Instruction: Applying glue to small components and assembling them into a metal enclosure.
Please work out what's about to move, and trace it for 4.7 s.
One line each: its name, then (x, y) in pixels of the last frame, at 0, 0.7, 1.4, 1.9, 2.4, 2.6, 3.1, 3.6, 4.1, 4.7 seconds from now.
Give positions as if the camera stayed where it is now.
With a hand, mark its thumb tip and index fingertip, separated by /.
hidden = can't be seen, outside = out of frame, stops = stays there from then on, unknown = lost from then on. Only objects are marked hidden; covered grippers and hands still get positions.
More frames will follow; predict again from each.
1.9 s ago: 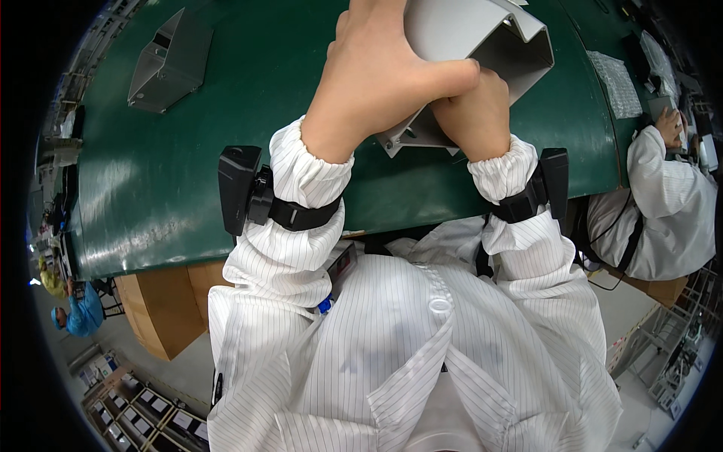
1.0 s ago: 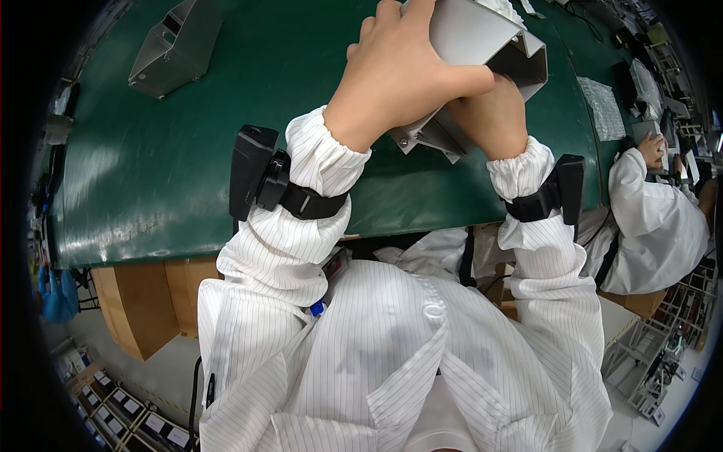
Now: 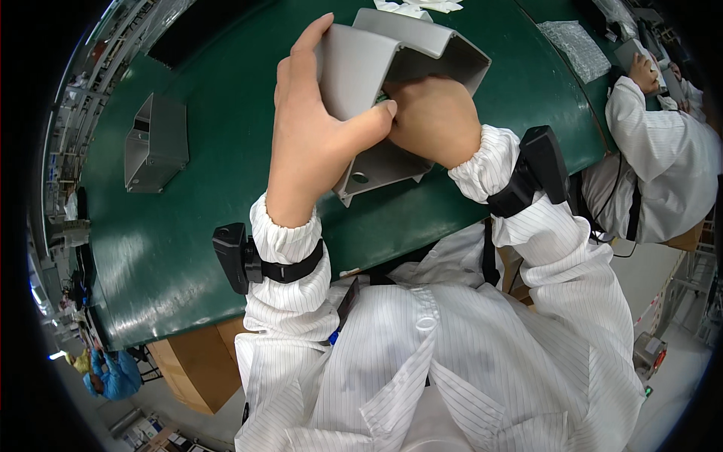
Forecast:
gray metal enclosure: (395, 99) (383, 103) (405, 132) (415, 133) (415, 138) stops
left hand: (373, 106)/(334, 21) (363, 98)/(317, 27) (425, 117)/(402, 42) (459, 144)/(415, 41) (465, 150)/(416, 40) (456, 148)/(410, 41) (457, 150)/(409, 44) unknown
right hand: (386, 116)/(387, 99) (381, 113)/(388, 106) (362, 139)/(372, 125) (370, 133)/(374, 132) (373, 133)/(375, 131) (371, 135)/(373, 133) (369, 136)/(370, 131) (369, 137)/(369, 129) (366, 138)/(364, 130) (373, 139)/(372, 130)

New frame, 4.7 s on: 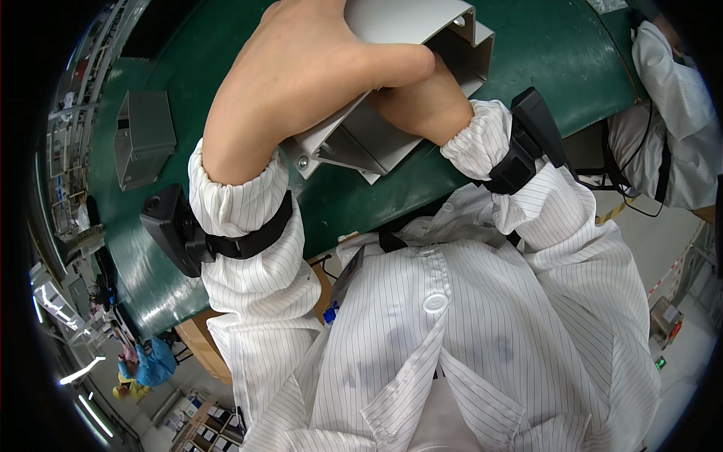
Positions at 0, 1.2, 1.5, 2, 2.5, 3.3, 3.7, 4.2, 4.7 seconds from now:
gray metal enclosure: (393, 77) (372, 81) (365, 77) (339, 79) (344, 78) (330, 82) (336, 72) (321, 74) (315, 87)
white, green and blue glue tube: hidden (399, 75) (410, 61) (394, 45) (400, 43) (390, 40) (393, 36) (383, 42) (383, 40)
left hand: (463, 81)/outside (436, 63)/outside (408, 49)/outside (275, 84)/(233, 40) (285, 82)/(222, 42) (275, 63)/(229, 36) (270, 34)/(241, 34) (229, 40)/(235, 33) (236, 131)/(220, 42)
right hand: (360, 84)/(359, 75) (395, 80)/(393, 69) (407, 67)/(411, 63) (393, 59)/(400, 53) (376, 51)/(399, 38) (367, 56)/(380, 32) (369, 45)/(373, 23) (390, 50)/(375, 32) (372, 49)/(364, 29)

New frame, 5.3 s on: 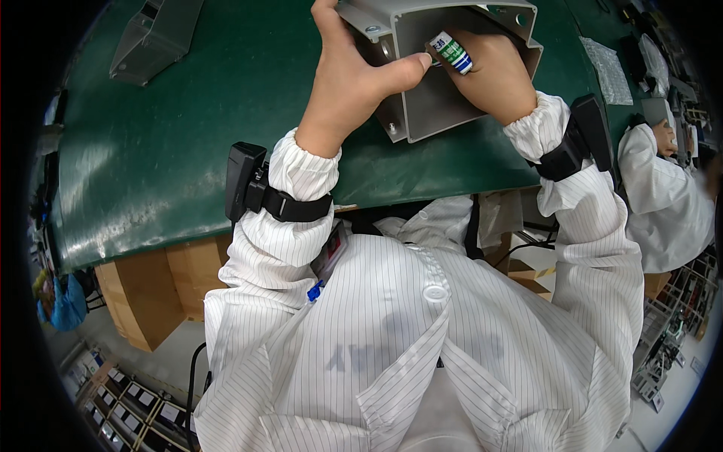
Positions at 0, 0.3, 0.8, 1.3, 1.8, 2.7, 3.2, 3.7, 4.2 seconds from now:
gray metal enclosure: (443, 59) (455, 56) (492, 62) (461, 71) (481, 74) (509, 86) (519, 89) (504, 71) (496, 71)
white, green and blue glue tube: (451, 54) (465, 49) (476, 49) (442, 52) (450, 59) (481, 80) (478, 78) (475, 77) (472, 75)
left hand: (418, 61)/outside (432, 49)/outside (518, 45)/outside (465, 52)/outside (501, 49)/outside (570, 73)/outside (572, 83)/outside (554, 83)/outside (529, 49)/outside
right hand: (443, 58)/(436, 41) (448, 49)/(451, 37) (452, 40)/(455, 33) (447, 65)/(446, 53) (454, 65)/(456, 66) (475, 67)/(476, 66) (471, 69)/(474, 68) (468, 79)/(466, 62) (466, 77)/(466, 61)

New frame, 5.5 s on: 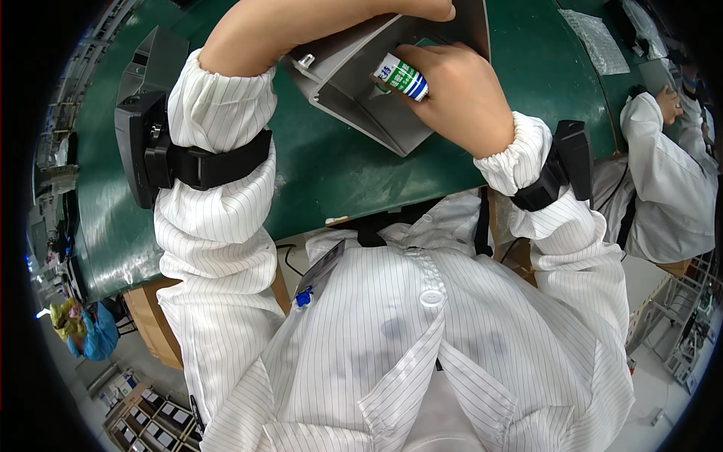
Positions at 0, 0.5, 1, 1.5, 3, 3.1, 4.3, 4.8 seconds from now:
gray metal enclosure: (395, 56) (426, 59) (421, 62) (411, 62) (401, 65) (400, 65) (400, 65) (416, 60)
white, green and blue glue tube: (401, 78) (395, 85) (381, 78) (367, 65) (367, 75) (366, 75) (383, 82) (379, 73)
left hand: (489, 33)/outside (528, 61)/outside (519, 84)/outside (522, 37)/outside (423, 46)/outside (420, 49)/outside (506, 32)/outside (509, 24)/outside
right hand: (403, 81)/(394, 66) (394, 86)/(392, 71) (374, 85)/(396, 77) (375, 77)/(394, 74) (385, 83)/(393, 78) (386, 83)/(393, 78) (393, 84)/(391, 80) (391, 73)/(379, 66)

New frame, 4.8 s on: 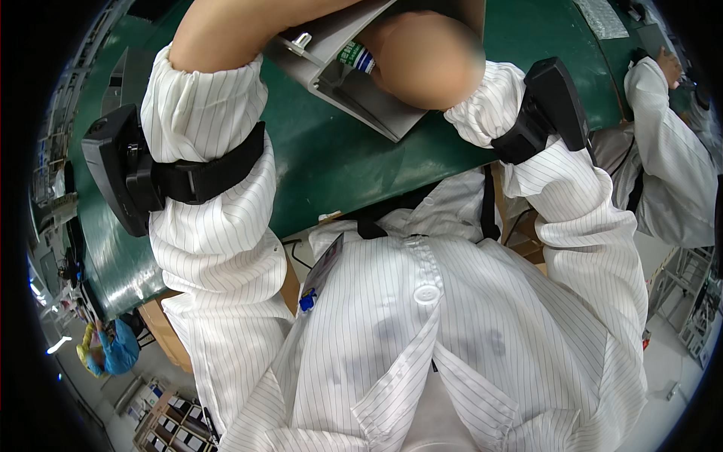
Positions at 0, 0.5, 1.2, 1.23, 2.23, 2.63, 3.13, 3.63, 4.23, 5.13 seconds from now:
gray metal enclosure: (382, 40) (395, 40) (363, 46) (357, 48) (377, 41) (394, 44) (403, 48) (398, 47) stops
white, green and blue glue tube: (356, 56) (372, 56) (366, 33) (364, 32) hidden hidden hidden (360, 30) stops
left hand: outside outside outside outside (389, 31)/outside outside (438, 6)/outside outside outside unknown
right hand: (368, 55)/(355, 50) (381, 47)/(371, 39) (403, 37)/(402, 32) (400, 37)/(399, 33) (387, 54)/(395, 46) (356, 32)/(366, 31) (364, 26)/(373, 33) (363, 34)/(372, 38) (361, 34)/(368, 36) (374, 33)/(369, 25)

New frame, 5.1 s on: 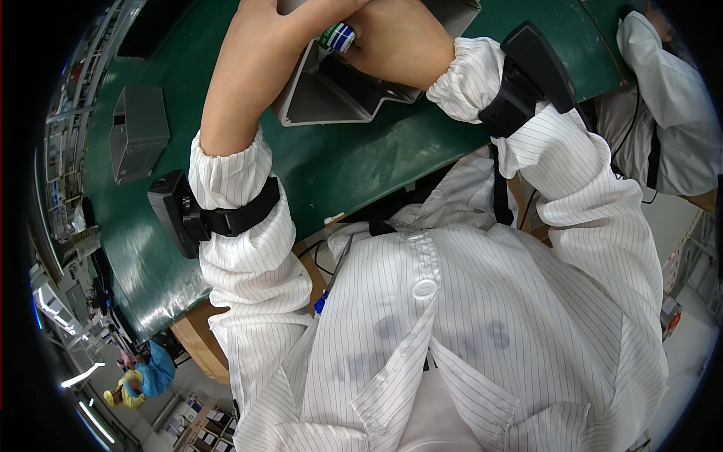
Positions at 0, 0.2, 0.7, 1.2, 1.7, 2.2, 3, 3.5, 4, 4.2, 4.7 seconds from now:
gray metal enclosure: (364, 45) (365, 45) (367, 48) (368, 50) (363, 51) (354, 45) (342, 37) (273, 54) (260, 66) (263, 65) (263, 61)
white, green and blue glue tube: (336, 38) (337, 39) (343, 34) (344, 30) (350, 19) (343, 7) (406, 18) outside outside outside outside
right hand: (348, 35)/(342, 29) (348, 37)/(343, 29) (348, 35)/(350, 29) (352, 34)/(354, 24) (349, 28)/(359, 23) (348, 28)/(363, 27) (377, 26)/(412, 46) outside outside outside unknown

